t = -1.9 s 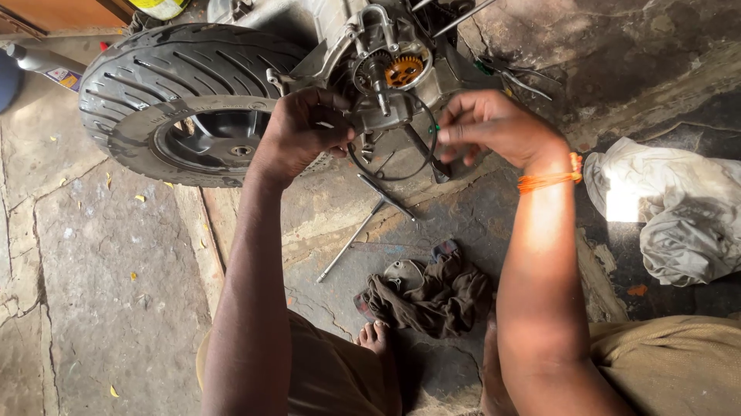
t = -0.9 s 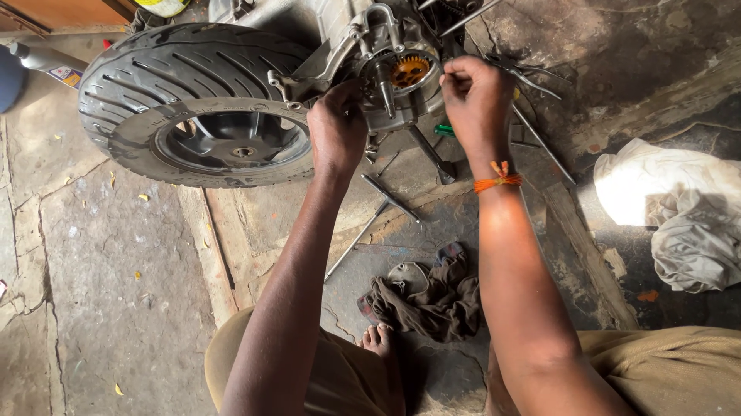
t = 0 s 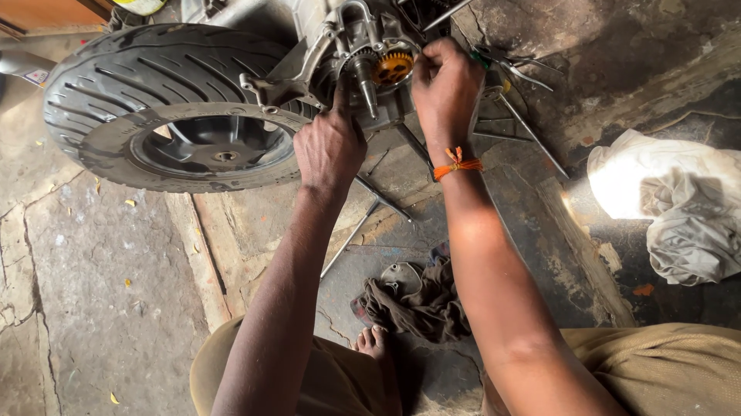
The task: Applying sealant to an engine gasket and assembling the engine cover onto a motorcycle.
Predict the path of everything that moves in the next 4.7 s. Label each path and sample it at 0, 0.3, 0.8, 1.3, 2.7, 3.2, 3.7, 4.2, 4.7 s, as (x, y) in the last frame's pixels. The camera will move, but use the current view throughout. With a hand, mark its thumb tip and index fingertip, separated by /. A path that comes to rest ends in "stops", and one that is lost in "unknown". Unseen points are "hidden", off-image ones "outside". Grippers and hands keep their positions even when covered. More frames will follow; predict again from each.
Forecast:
thin black ring gasket: (377, 73) (378, 75) (378, 78) (369, 94) hidden hidden hidden (597, 160) (682, 84)
dark brown rag: (415, 304) (415, 304) (415, 304) (415, 304) (436, 293) (487, 236) outside hidden hidden
left hand: (347, 123)/(332, 69) (356, 119)/(335, 71) (358, 126)/(337, 72) (344, 108)/(337, 100) (314, 136)/(311, 126) (294, 129)/(287, 135) (513, 104)/(499, 92) (579, 163)/(582, 154) (671, 76)/(673, 51)
right hand: (422, 56)/(424, 58) (420, 50)/(426, 56) (407, 54)/(426, 59) (413, 71)/(404, 72) (424, 313)/(417, 293) (533, 156)/(543, 155) outside (683, 208)/(682, 207) outside

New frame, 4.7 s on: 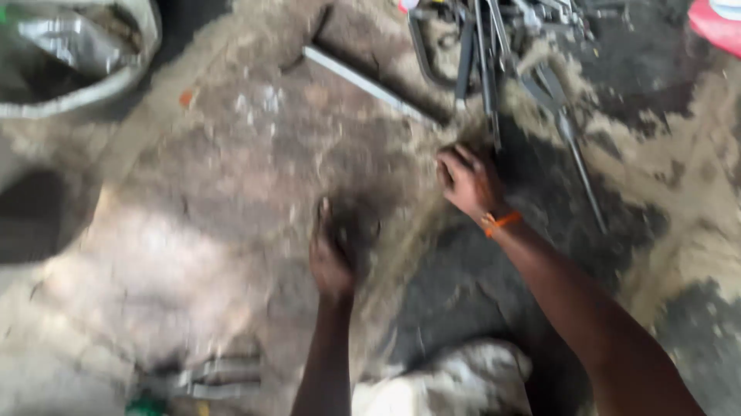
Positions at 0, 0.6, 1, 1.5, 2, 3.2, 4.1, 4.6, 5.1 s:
thin black ring gasket: (351, 229) (353, 229) hidden hidden hidden outside hidden hidden outside
white and red sealant tube: hidden hidden (462, 376) outside outside outside outside outside outside
left hand: (339, 229)/(328, 205) (347, 255)/(335, 225) (426, 237)/(398, 194) outside outside outside outside outside outside
right hand: (441, 166)/(439, 157) (447, 8)/(455, 12) (458, 388)/(463, 378) (403, 357)/(410, 345) outside outside outside outside outside

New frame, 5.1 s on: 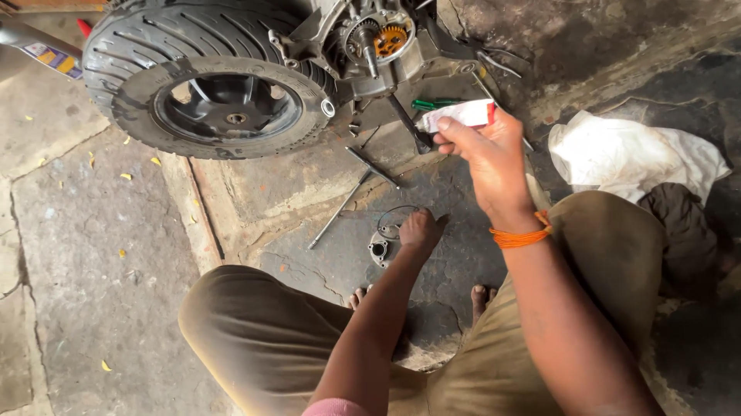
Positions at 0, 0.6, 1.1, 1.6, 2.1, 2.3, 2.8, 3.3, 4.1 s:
thin black ring gasket: (402, 225) (402, 204) (407, 199) (407, 188) (392, 200) (373, 203) (368, 218) (370, 223) (373, 201)
white and red sealant tube: (457, 116) (447, 135) (431, 156) (431, 156) (405, 181) (384, 210) (407, 173) (397, 184) (369, 231)
left hand: (449, 219)/(430, 223) (372, 183)/(379, 179) (368, 184)/(378, 183) (356, 179)/(361, 171) (335, 174)/(374, 173) (337, 181)/(374, 161) (324, 208)/(386, 147) (344, 211)/(390, 153) (324, 187)/(380, 147)
right hand: (446, 123)/(444, 115) (438, 146)/(429, 143) (421, 163)/(420, 151) (421, 157)/(422, 149) (395, 184)/(396, 173) (380, 214)/(376, 202) (395, 178)/(396, 164) (385, 186)/(389, 171) (361, 222)/(363, 212)

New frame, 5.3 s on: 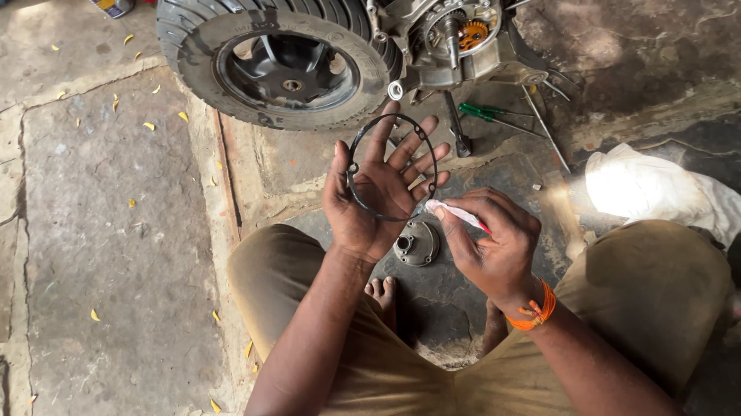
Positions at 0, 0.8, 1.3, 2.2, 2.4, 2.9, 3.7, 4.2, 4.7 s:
thin black ring gasket: (393, 168) (419, 187) (441, 205) (438, 204) (450, 202) (460, 208) (453, 215) (446, 193) (431, 179)
white and red sealant tube: (460, 215) (494, 178) (498, 171) (477, 224) stops
left hand: (333, 144)/(397, 104) (366, 150)/(437, 119) (402, 167)/(465, 148) (407, 153)/(449, 189) (411, 151)/(459, 186) (440, 179)/(447, 181) (431, 176)/(438, 182) (416, 160)/(424, 163) (395, 149)/(406, 146)
right hand: (442, 206)/(450, 199) (483, 168)/(490, 165) (490, 165)/(494, 158) (501, 143)/(473, 151) (488, 172)/(476, 163) (483, 178)/(477, 167) (475, 180)/(470, 172) (481, 158)/(470, 155) (480, 182)/(468, 181)

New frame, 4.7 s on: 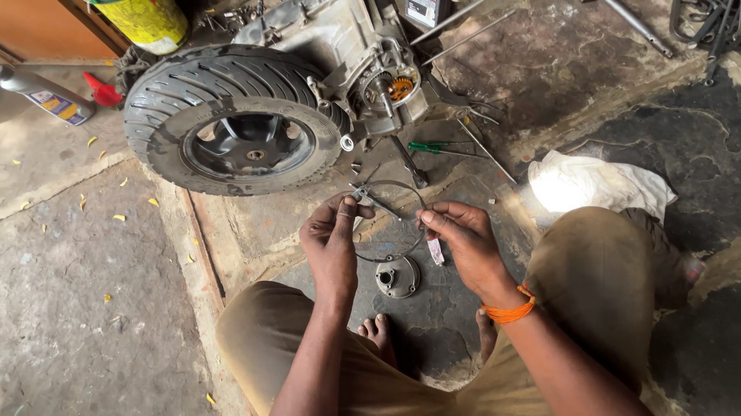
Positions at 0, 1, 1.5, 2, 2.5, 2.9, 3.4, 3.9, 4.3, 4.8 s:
thin black ring gasket: (386, 221) (389, 222) (377, 234) (370, 229) (354, 224) (343, 220) (344, 233) (376, 184) (382, 200) (394, 218)
left hand: (349, 201)/(359, 196) (349, 206)/(347, 187) (346, 211)/(343, 195) (336, 209)/(332, 196) (314, 205)/(316, 204) (303, 205)/(306, 206) (333, 204)/(334, 206) (341, 199)/(349, 203) (339, 200)/(343, 203) (358, 210)/(361, 213)
right hand: (428, 216)/(419, 217) (438, 225)/(437, 224) (411, 214)/(407, 215) (408, 243)/(402, 243) (386, 252)/(377, 247) (359, 261)/(349, 257) (371, 246)/(363, 243) (395, 221)/(390, 217) (432, 194)/(428, 197) (435, 196)/(427, 197)

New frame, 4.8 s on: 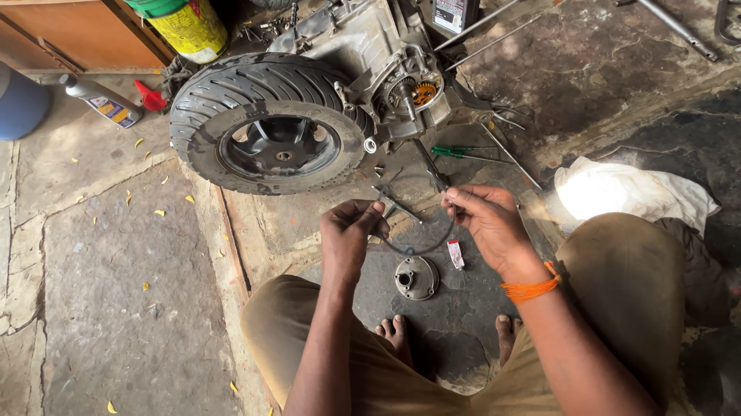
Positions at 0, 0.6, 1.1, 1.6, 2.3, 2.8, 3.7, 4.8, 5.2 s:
thin black ring gasket: (415, 214) (439, 268) (413, 245) (399, 215) (397, 191) (416, 201) (417, 180) (415, 117) (415, 119)
left hand: (379, 204)/(382, 208) (416, 239)/(418, 245) (394, 214)/(396, 222) (358, 197)/(366, 196) (357, 207)/(366, 204) (383, 204)/(386, 193) (386, 195)/(386, 185) (393, 157)/(386, 126) (390, 155)/(386, 127)
right hand: (456, 193)/(448, 195) (421, 229)/(420, 238) (448, 234)/(444, 242) (422, 253)/(415, 249) (406, 238)/(399, 236) (472, 192)/(438, 199) (453, 167)/(453, 161) (441, 102)/(445, 100) (442, 104)/(446, 104)

